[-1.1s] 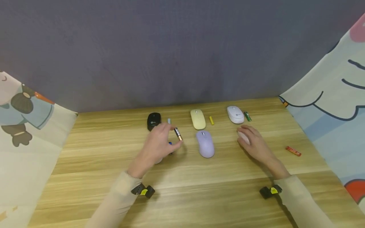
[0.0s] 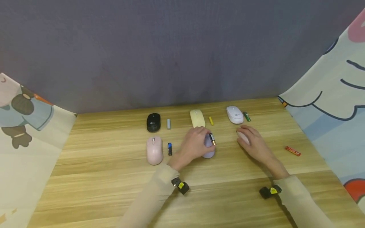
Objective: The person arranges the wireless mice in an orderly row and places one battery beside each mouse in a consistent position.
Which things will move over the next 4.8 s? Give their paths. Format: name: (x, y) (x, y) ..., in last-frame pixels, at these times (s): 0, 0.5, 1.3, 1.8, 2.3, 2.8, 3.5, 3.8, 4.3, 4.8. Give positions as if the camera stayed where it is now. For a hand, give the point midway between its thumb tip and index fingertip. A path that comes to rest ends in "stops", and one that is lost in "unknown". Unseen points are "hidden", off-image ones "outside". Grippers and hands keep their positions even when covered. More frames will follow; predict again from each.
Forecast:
black and copper battery: (213, 139) (216, 140) (218, 142) stops
left hand: (215, 141) (219, 142) (221, 144) stops

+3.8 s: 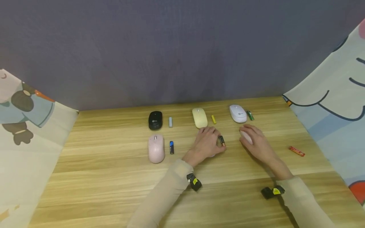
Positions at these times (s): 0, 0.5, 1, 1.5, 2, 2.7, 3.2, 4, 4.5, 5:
left hand: (225, 142) (224, 143) (224, 143) (224, 143) (221, 140) (199, 142) (182, 144) (164, 149) stops

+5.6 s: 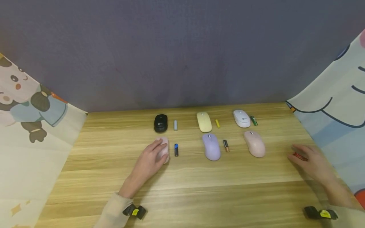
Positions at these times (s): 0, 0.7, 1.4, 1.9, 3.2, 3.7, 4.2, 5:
red battery: (300, 157) (300, 156) (297, 154) (281, 147) (267, 141) stops
right hand: (294, 153) (297, 155) (296, 153) (282, 146) (267, 140) (267, 139) (268, 138) (275, 137)

